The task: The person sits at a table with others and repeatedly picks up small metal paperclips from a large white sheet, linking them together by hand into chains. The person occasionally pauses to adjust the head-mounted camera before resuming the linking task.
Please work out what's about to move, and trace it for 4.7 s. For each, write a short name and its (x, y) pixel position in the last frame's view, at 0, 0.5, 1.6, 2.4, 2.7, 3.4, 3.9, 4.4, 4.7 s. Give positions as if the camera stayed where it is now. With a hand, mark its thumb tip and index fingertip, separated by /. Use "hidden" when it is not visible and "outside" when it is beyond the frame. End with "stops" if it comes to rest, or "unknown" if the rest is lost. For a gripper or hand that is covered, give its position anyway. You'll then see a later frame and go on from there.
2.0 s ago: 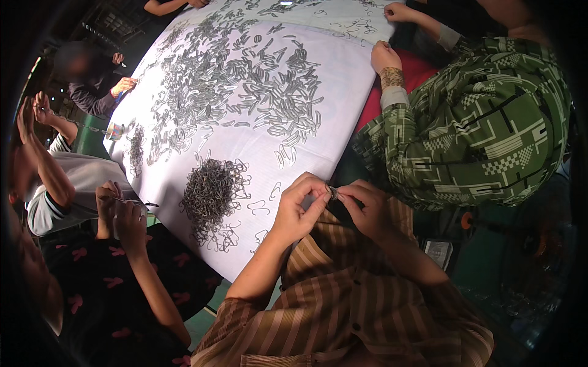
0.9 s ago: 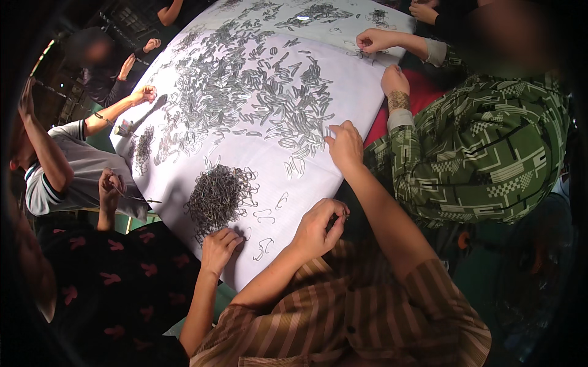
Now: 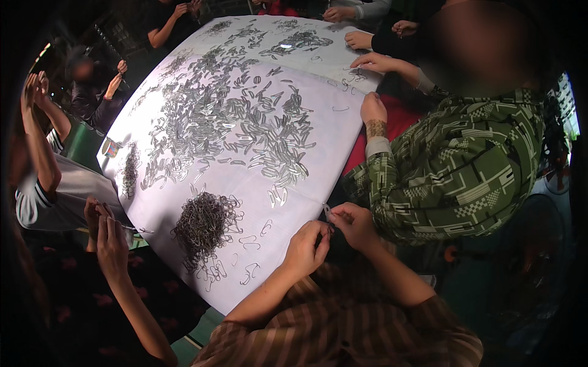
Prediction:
chain of linked metal clips: (330, 227) (331, 229) (318, 231) (315, 233) (313, 232) hidden hidden hidden hidden
flat oval metal clip: (327, 212) (329, 217) (321, 223) (314, 226) (312, 229) hidden hidden hidden hidden
left hand: (327, 238)/(325, 233) (326, 235)/(324, 231) (260, 223)/(260, 224) (301, 227)/(300, 226) (304, 225)/(303, 225) (303, 241)/(301, 240) (303, 233)/(301, 235) (309, 223)/(304, 224) (313, 225)/(307, 223)
right hand: (332, 216)/(331, 214) (335, 224)/(335, 219) (329, 225)/(328, 223) (323, 230)/(322, 226) (323, 233)/(322, 230) (274, 204)/(278, 187) (291, 201)/(286, 190) (311, 214)/(305, 201) (312, 221)/(318, 221)

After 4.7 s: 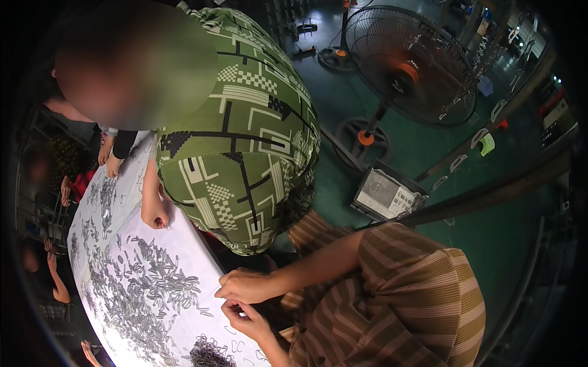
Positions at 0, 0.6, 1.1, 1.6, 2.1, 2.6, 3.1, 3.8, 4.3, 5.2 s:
bent wire hook: hidden hidden hidden hidden hidden (210, 338) (243, 303) hidden hidden hidden
flat oval metal clip: hidden hidden hidden hidden hidden hidden hidden hidden (199, 269) (237, 282)
left hand: (237, 299)/(236, 301) (245, 298)/(243, 301) (239, 306)/(238, 306) (218, 340)/(217, 340) (217, 347)/(214, 346) (217, 340)/(216, 341) (247, 307)/(245, 304) (252, 306)/(249, 306) (259, 302)/(254, 302) (252, 294)/(245, 293)
right hand: (232, 300)/(234, 295) (238, 300)/(226, 297) (242, 294)/(234, 292) (248, 293)/(239, 292) (253, 285)/(243, 287) (252, 290)/(242, 293) (254, 295)/(237, 296) (237, 284)/(226, 282) (200, 269)/(199, 266) (242, 279)/(237, 279)

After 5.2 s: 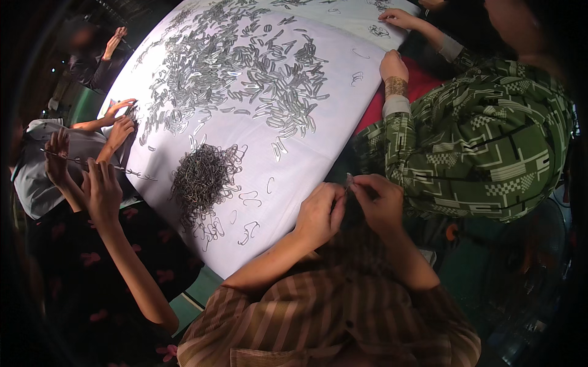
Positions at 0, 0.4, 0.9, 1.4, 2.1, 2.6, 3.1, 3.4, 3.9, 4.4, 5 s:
chain of linked metal clips: (348, 190) (347, 190) (335, 193) (334, 195) (326, 200) (324, 208) (331, 204) (335, 202) (342, 198) (345, 199) (337, 199)
flat oval metal clip: (350, 180) (347, 186) (342, 188) (336, 189) (327, 197) hidden hidden hidden hidden hidden hidden
bent wire hook: (252, 201) (252, 201) (252, 191) (252, 180) (320, 193) hidden hidden hidden hidden hidden hidden
flat oval metal clip: hidden hidden hidden hidden hidden hidden hidden (298, 129) (340, 183) (348, 194) (342, 193)
bent wire hook: hidden hidden hidden hidden (253, 202) (253, 202) (253, 202) (253, 202) (253, 202) (253, 202) (283, 200)
left hand: (338, 199)/(341, 193) (340, 204)/(340, 197) (244, 194)/(244, 197) (262, 182)/(258, 183) (320, 196)/(318, 192) (319, 210)/(319, 207) (310, 200)/(310, 200) (323, 203)/(322, 201) (336, 205)/(334, 200) (337, 209)/(335, 203) (250, 202)/(249, 204)
right hand: (356, 185)/(355, 180) (356, 191)/(355, 187) (349, 194)/(349, 191) (344, 194)/(344, 191) (335, 199)/(336, 196) (277, 157)/(282, 150) (273, 151)/(275, 148) (300, 142)/(299, 143) (346, 192)/(345, 187) (352, 200)/(350, 193) (348, 199)/(349, 194)

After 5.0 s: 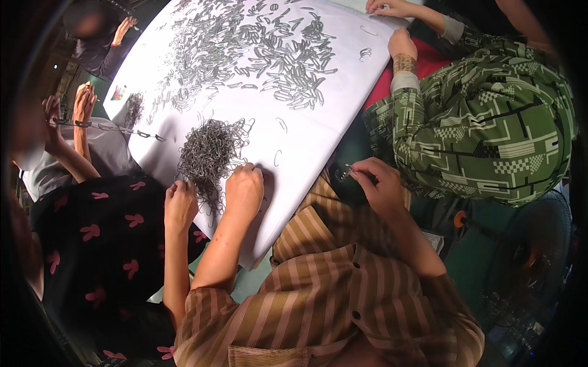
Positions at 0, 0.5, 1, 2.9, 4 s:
flat oval metal clip: (349, 167) (345, 168) (341, 178) hidden hidden
bent wire hook: (289, 172) (319, 170) (336, 174) hidden hidden
left hand: (257, 176)/(255, 178) (319, 173)/(317, 174) (332, 175)/(332, 175) (338, 178)/(336, 175) (302, 148)/(302, 147)
right hand: (355, 173)/(356, 168) (353, 173)/(352, 171) (346, 179)/(348, 177) (349, 164)/(349, 160) (358, 164)/(358, 159)

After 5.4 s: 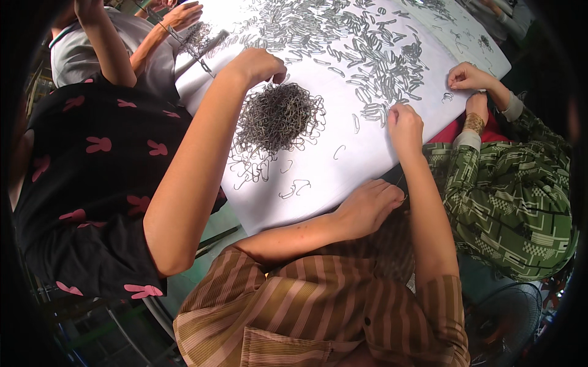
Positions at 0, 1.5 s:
flat oval metal clip: (392, 111) (405, 188)
left hand: (395, 203)/(397, 198) (310, 195)/(302, 167)
right hand: (392, 113)/(393, 114) (406, 194)/(407, 190)

